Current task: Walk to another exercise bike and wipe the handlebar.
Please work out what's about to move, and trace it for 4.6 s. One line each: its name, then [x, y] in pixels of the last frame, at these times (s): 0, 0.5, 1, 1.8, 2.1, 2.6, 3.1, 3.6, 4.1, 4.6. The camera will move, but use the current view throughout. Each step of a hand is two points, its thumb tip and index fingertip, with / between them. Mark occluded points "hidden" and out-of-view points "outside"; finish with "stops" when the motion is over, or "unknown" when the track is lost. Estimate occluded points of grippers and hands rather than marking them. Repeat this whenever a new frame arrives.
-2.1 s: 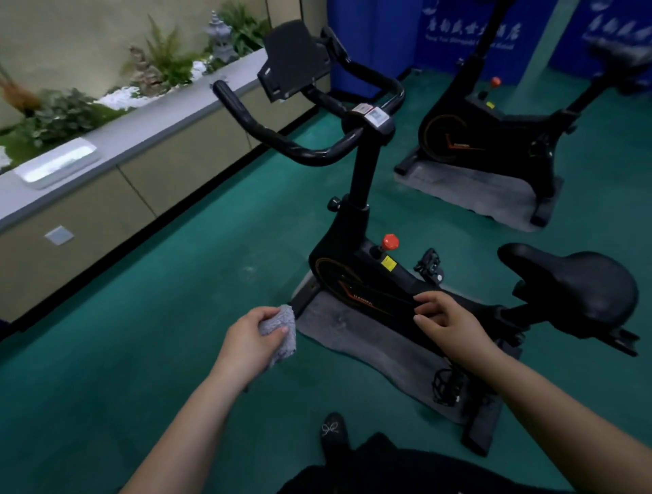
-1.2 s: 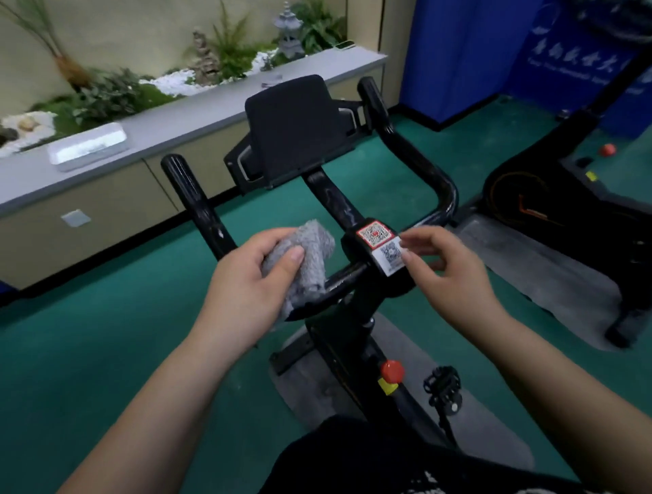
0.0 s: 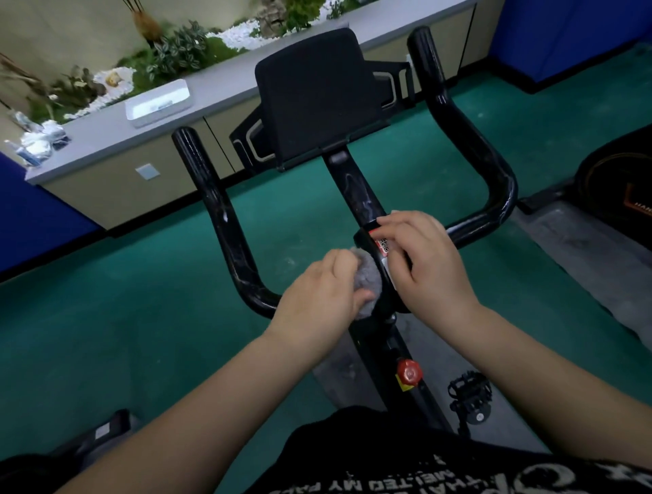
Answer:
gray cleaning cloth: [366, 279] [364, 283] [201, 269] [234, 254] [199, 174] [196, 156] [182, 123] [197, 152] [199, 197] [236, 207]
left hand: [373, 286]/[352, 260] [370, 287]/[347, 267] [204, 269]/[207, 269] [246, 250]/[219, 253] [217, 171]/[187, 178] [209, 147]/[181, 156] [192, 114]/[170, 122] [190, 136]/[181, 150] [202, 203]/[190, 190] [238, 207]/[231, 200]

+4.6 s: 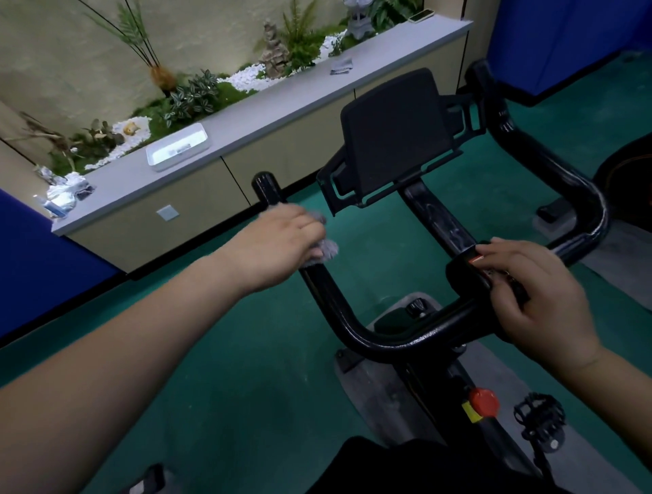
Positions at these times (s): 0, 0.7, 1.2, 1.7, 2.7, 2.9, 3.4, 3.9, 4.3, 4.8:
gray cleaning cloth: [320, 247] [478, 295] [416, 325] [466, 222] [454, 219] [430, 197] [452, 218] [462, 225] [446, 214] [448, 234]
left hand: [325, 248]/[311, 240] [481, 292]/[458, 291] [415, 326]/[418, 306] [473, 238]/[475, 223] [447, 240]/[465, 223] [425, 215]/[434, 195] [447, 235]/[462, 215] [453, 240]/[484, 224] [443, 235]/[449, 208] [450, 239]/[453, 217]
right hand: [499, 270]/[478, 261] [521, 276]/[486, 259] [520, 277]/[486, 261] [522, 273]/[491, 259] [522, 272]/[490, 258] [522, 272]/[490, 258] [520, 272]/[490, 259] [519, 274]/[490, 261] [520, 274]/[491, 261] [522, 274]/[500, 262]

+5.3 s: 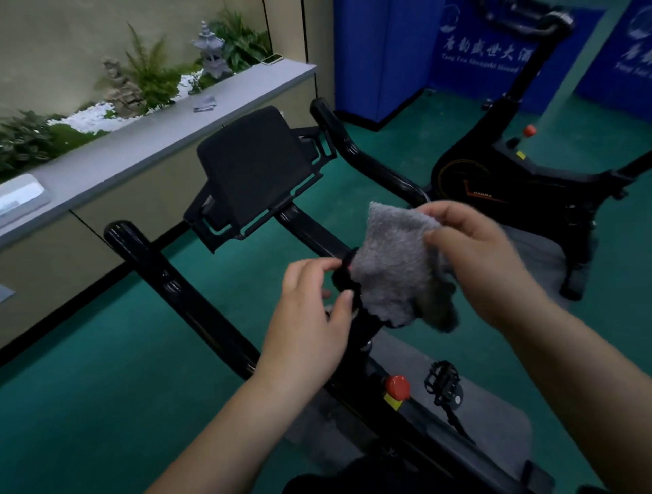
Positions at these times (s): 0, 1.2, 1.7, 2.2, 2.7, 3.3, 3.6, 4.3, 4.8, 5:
gray cleaning cloth: [399, 265] [432, 214] [420, 184] [398, 194] [401, 193] [391, 188] [363, 169] [312, 96] [366, 166] [405, 191]
left hand: [354, 290]/[350, 265] [363, 315]/[346, 308] [362, 316]/[344, 308] [364, 315]/[345, 311] [363, 315]/[346, 312] [366, 311]/[350, 303] [362, 316]/[347, 311] stops
right hand: [424, 234]/[410, 223] [391, 250]/[381, 251] [427, 150]/[421, 174] [397, 191]/[400, 161] [398, 193]/[390, 164] [396, 191]/[373, 170] [357, 174]/[364, 137] [306, 107]/[324, 102] [364, 175]/[376, 163] [405, 202]/[415, 192]

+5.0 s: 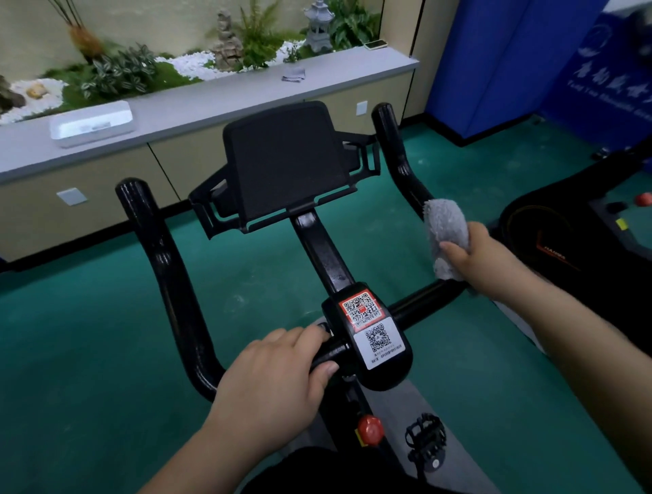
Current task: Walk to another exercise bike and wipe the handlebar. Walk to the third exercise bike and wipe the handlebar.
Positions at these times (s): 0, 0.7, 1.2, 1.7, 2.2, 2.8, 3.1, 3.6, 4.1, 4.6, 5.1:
gray cleaning cloth: [446, 234] [448, 249] [430, 292] [445, 242] [428, 217] [449, 302] [468, 426] outside hidden hidden hidden
left hand: [334, 365]/[323, 352] [332, 365]/[321, 353] [331, 366]/[321, 351] [332, 366]/[322, 348] [334, 366]/[323, 350] [330, 365]/[329, 339] [326, 429]/[343, 392] outside unknown
right hand: [441, 247]/[458, 238] [442, 230]/[456, 221] [421, 273]/[448, 293] [428, 232]/[453, 222] [416, 212]/[440, 188] [451, 275]/[456, 269] [479, 396]/[488, 375] outside unknown

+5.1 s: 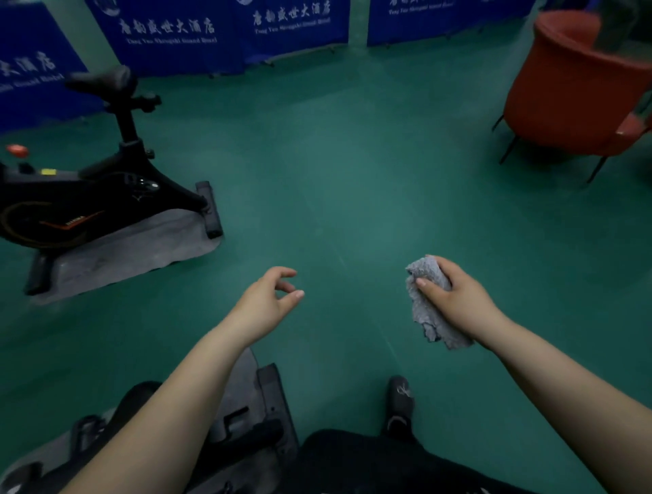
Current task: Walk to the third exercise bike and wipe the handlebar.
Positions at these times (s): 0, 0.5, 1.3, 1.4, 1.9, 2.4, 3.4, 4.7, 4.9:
gray cleaning cloth: [432, 299] [339, 171] [194, 102] [180, 99] [87, 78] [27, 91] outside outside outside
left hand: [301, 292]/[294, 275] [259, 201]/[245, 196] [124, 136]/[114, 135] [113, 138]/[104, 138] [36, 110]/[22, 107] outside outside outside outside
right hand: [415, 278]/[420, 259] [323, 158]/[321, 150] [175, 92]/[175, 89] [162, 91]/[161, 89] [68, 70]/[67, 71] [5, 84]/[9, 85] outside outside outside

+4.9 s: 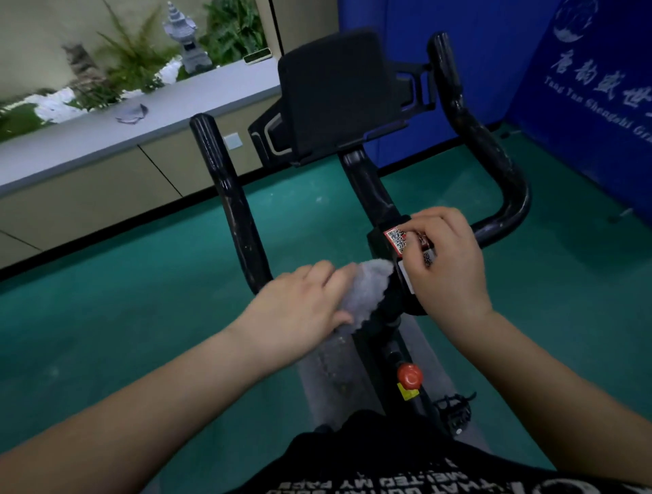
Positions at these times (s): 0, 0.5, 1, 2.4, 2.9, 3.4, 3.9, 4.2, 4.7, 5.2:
gray cleaning cloth: [365, 289] [379, 284] [224, 262] [233, 187] [211, 134] [210, 136] [253, 242] [255, 238] [284, 266] [375, 251]
left hand: [350, 316]/[343, 270] [361, 309]/[355, 263] [213, 261]/[223, 257] [233, 179]/[229, 185] [209, 127]/[214, 139] [204, 123]/[216, 132] [251, 235]/[258, 242] [254, 248]/[236, 205] [282, 266]/[283, 262] [377, 268]/[378, 251]
right hand: [412, 232]/[405, 229] [413, 233]/[404, 229] [407, 229]/[400, 224] [395, 237]/[401, 225] [392, 233]/[402, 225] [394, 232]/[402, 225] [398, 236]/[404, 225] stops

